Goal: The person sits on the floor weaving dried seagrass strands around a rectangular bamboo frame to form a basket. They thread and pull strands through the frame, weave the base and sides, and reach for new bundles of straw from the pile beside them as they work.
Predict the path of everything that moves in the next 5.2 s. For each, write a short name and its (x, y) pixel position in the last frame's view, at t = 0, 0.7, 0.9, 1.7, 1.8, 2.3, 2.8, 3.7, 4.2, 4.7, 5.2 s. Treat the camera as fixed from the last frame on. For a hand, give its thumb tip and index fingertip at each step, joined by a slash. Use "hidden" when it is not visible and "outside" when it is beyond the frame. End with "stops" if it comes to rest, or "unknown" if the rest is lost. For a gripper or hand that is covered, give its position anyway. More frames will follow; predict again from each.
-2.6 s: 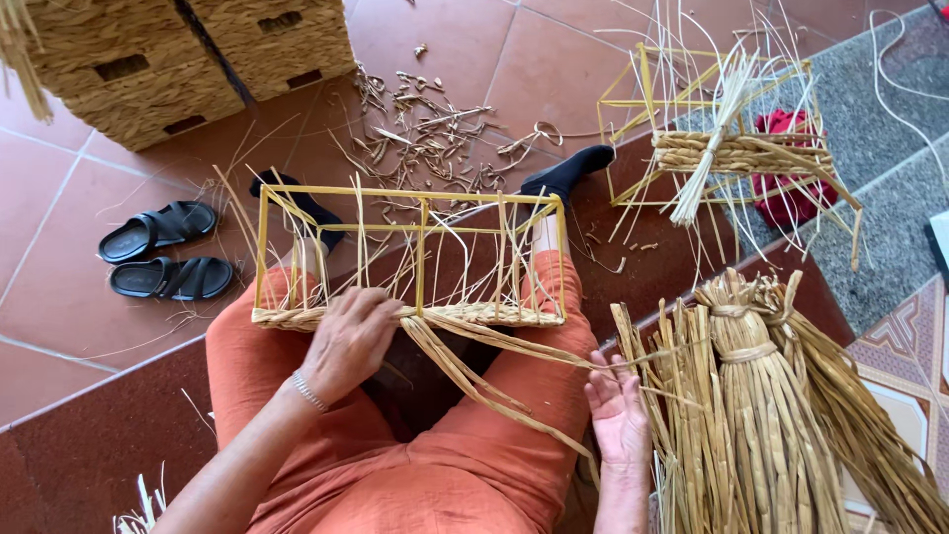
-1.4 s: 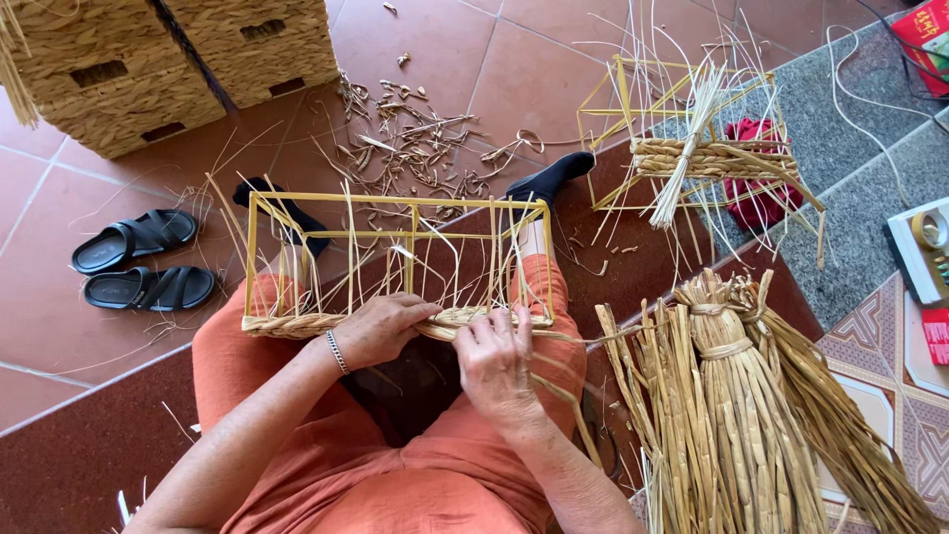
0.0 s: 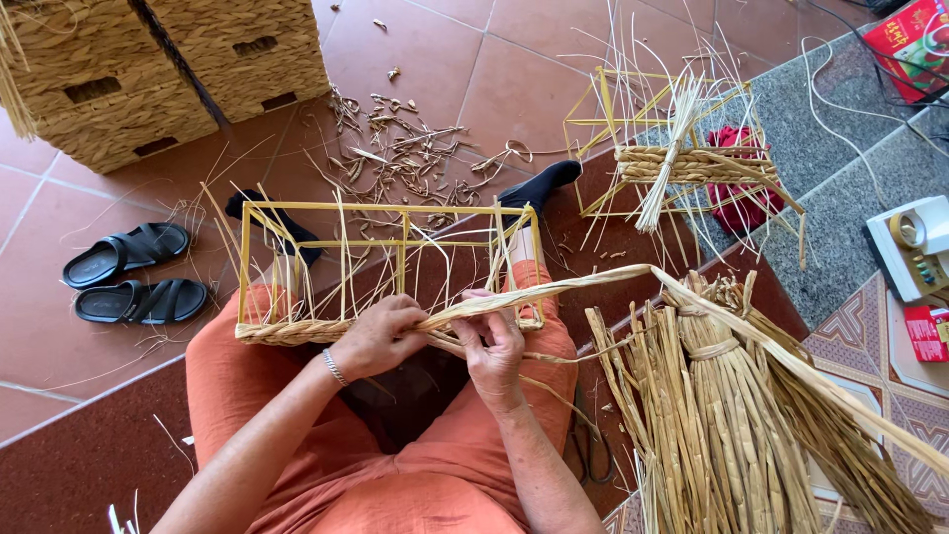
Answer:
long seagrass weaving strands: (549, 297) (536, 349) (558, 348) (537, 379) (538, 379) (543, 379) (551, 320) (481, 303) (522, 302) (512, 362) (532, 371)
left hand: (426, 341)/(423, 326) (424, 331)/(424, 318) (422, 330)/(417, 323) (427, 312)/(420, 309) (426, 313)/(420, 308) (425, 319)/(435, 312) (440, 326)/(435, 323) (438, 315)/(435, 301) (444, 327)/(442, 316) (449, 305)/(436, 301) (448, 310)/(436, 304)
right hand: (455, 321)/(463, 301) (419, 364)/(408, 356) (471, 312)/(476, 295) (447, 340)/(463, 343) (455, 339)/(470, 337) (476, 363)/(472, 348) (485, 319)/(475, 312) (440, 347)/(433, 337) (456, 313)/(462, 295) (453, 339)/(456, 338) (479, 350)/(483, 346)

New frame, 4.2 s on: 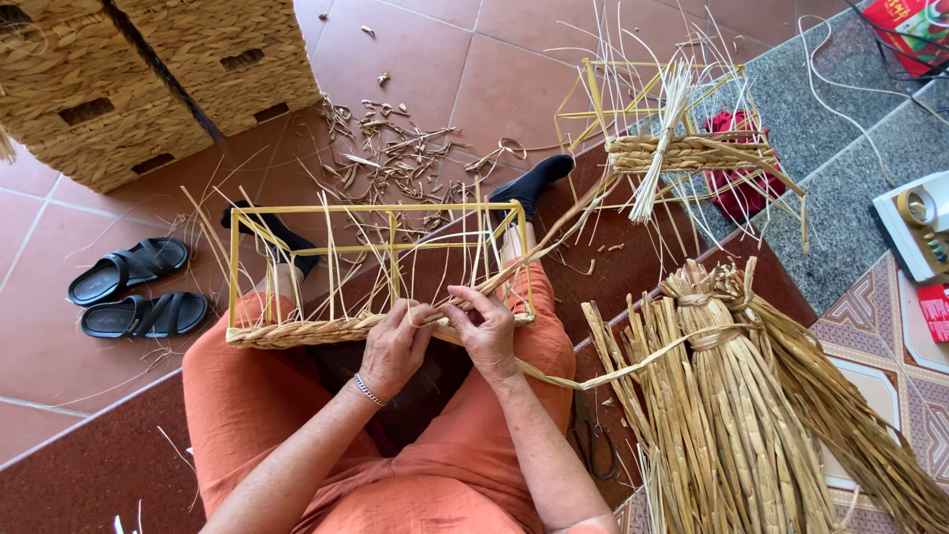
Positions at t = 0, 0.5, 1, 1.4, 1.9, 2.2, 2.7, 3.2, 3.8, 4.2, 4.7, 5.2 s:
long seagrass weaving strands: (512, 297) (505, 357) (527, 366) (506, 376) (515, 367) (522, 363) (525, 370) (496, 263) (534, 291) (518, 297) (516, 355) (534, 357)
left hand: (434, 324)/(431, 314) (440, 303)/(426, 299) (441, 309)/(428, 302) (434, 314)/(442, 306) (443, 317)/(451, 310) (432, 327)/(448, 313) (427, 347)/(451, 315) (438, 325)/(439, 313) (452, 338)/(452, 324) (447, 329)/(443, 325) (450, 307)/(443, 306) (456, 314)/(449, 301)
right hand: (446, 310)/(452, 292) (443, 337)/(447, 335) (472, 347)/(477, 343) (471, 382)/(499, 345) (448, 398)/(442, 392) (484, 367)/(477, 361) (479, 358)/(466, 359) (457, 328)/(469, 300) (467, 334)/(468, 322) (474, 317)/(478, 316) (507, 363)/(532, 334) (502, 393)/(529, 370)

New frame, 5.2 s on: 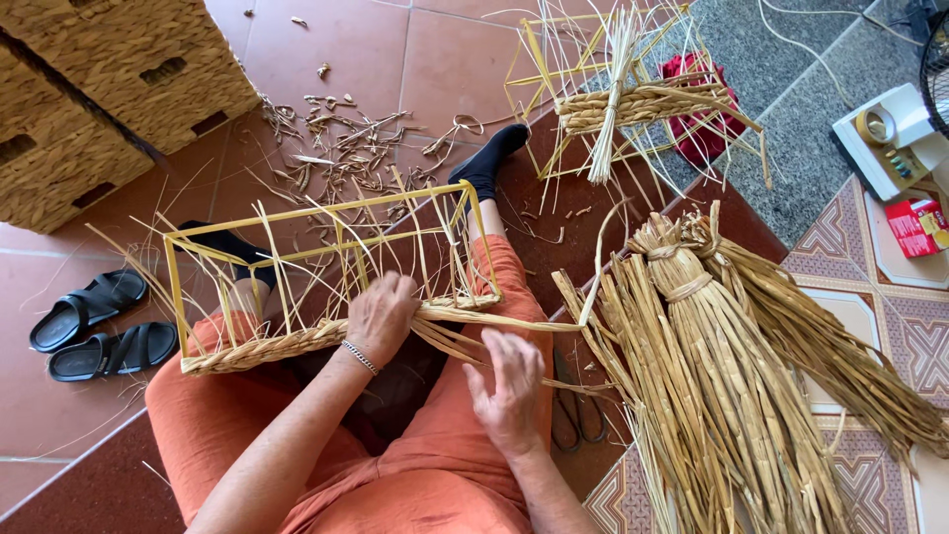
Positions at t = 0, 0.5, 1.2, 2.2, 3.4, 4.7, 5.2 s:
long seagrass weaving strands: (504, 329) (504, 331) (485, 333) (511, 300) (503, 328) (401, 276) (504, 291)
left hand: (419, 299)/(410, 286) (416, 304)/(426, 296) (426, 319)/(429, 305) (427, 321)/(431, 306) (436, 294)/(425, 277) (425, 310)/(426, 296) (450, 311)/(453, 298)
right hand: (473, 370)/(493, 343) (459, 339)/(449, 334) (429, 319)/(440, 300) (454, 316)/(460, 294) (485, 365)/(516, 344) (451, 309)/(463, 283) (456, 325)/(453, 314)

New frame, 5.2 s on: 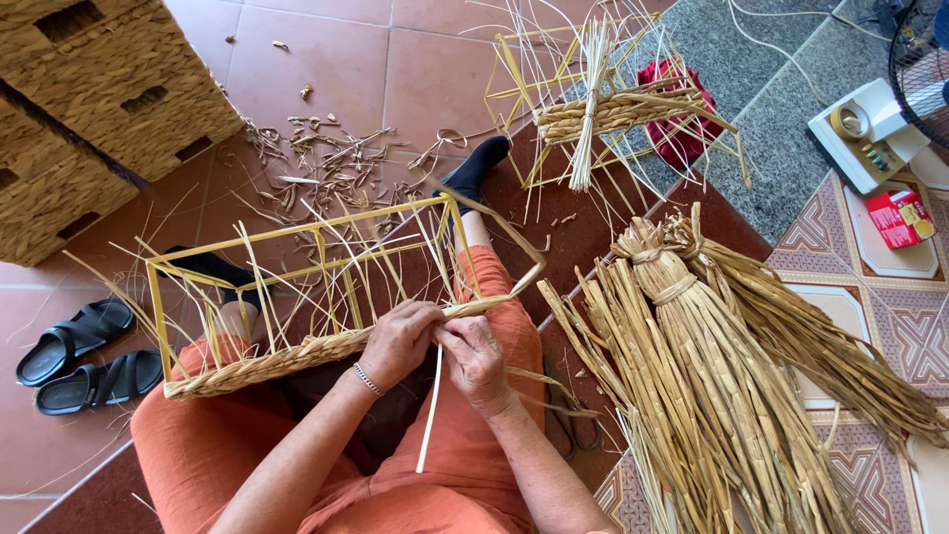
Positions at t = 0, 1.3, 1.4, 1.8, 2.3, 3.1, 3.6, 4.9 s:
long seagrass weaving strands: (489, 303) (501, 333) (502, 334) (508, 338) (539, 348) (510, 333) (490, 331) (500, 380)
left hand: (436, 325)/(438, 313) (445, 298)/(435, 271) (444, 299)/(442, 290) (453, 300)/(456, 297) (451, 335)/(464, 308) (458, 309)/(450, 296) (467, 315)/(470, 308) (448, 308)/(446, 291)
right hand: (442, 340)/(438, 329) (521, 337)/(549, 352) (539, 333)/(569, 339) (459, 380)/(443, 367) (468, 325)/(471, 322) (470, 327)/(469, 321) (484, 307)/(494, 291) (554, 384)/(551, 385)

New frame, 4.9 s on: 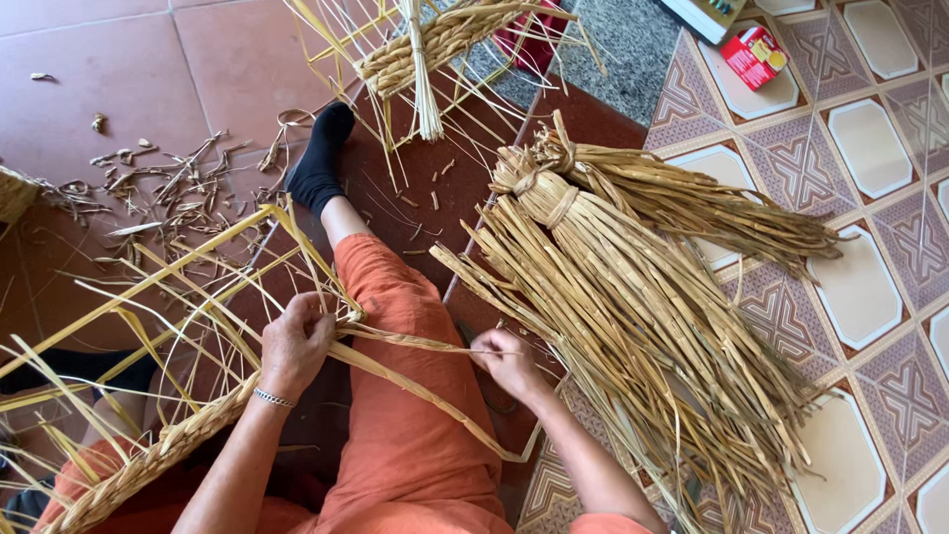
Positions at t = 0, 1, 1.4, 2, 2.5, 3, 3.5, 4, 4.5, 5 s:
long seagrass weaving strands: (415, 363) (409, 363) (412, 359) (409, 356) (419, 334) (376, 221) (333, 203) (337, 204) (326, 204) (321, 189)
left hand: (330, 316)/(321, 298) (337, 346)/(338, 334) (336, 342)/(336, 329) (334, 302)/(315, 274) (344, 320)/(350, 298) (339, 300)/(332, 295) (329, 300)/(317, 283) (332, 302)/(321, 287) (330, 297)/(318, 286) (338, 270)/(323, 271)
right hand: (473, 344)/(472, 345) (354, 319)/(360, 311) (345, 311)/(349, 294) (356, 307)/(356, 296) (402, 354)/(388, 358) (366, 277)/(361, 270) (366, 271)/(362, 260) (357, 278)/(351, 267) (355, 277)/(347, 277) (348, 276)/(340, 279)

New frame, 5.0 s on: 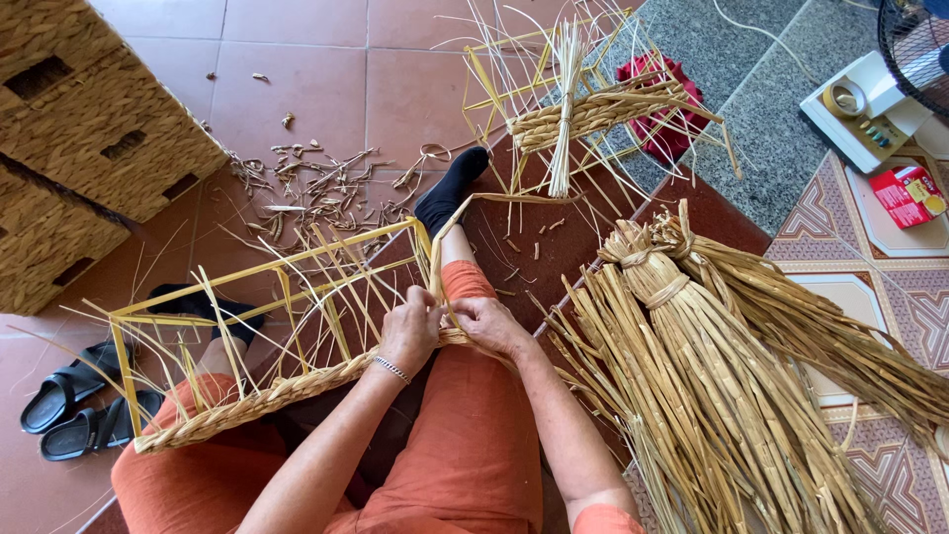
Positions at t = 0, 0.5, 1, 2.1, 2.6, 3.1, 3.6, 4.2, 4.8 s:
partly woven rectangular basket frame: (282, 332) (283, 332) (281, 334) (280, 335) (284, 334) (288, 322) (272, 232) (319, 316) (296, 323)
long seagrass weaving strands: (452, 225) (473, 337) (476, 325) (503, 335) (535, 316) (480, 316) (391, 262) (299, 443) (290, 452)
left hand: (445, 301)/(431, 297) (447, 346)/(440, 316) (436, 347)/(453, 325) (465, 312)/(454, 322) (471, 305)/(452, 326) (467, 298)/(451, 310) (327, 228)/(337, 239) (229, 417)/(223, 403) (248, 404)/(236, 382)
right hand: (450, 308)/(441, 308) (461, 298)/(451, 283) (505, 287)/(489, 300) (481, 364)/(474, 341) (467, 306)/(469, 301) (472, 306)/(468, 306) (414, 270)/(397, 256) (355, 441)/(310, 424) (317, 454)/(271, 417)

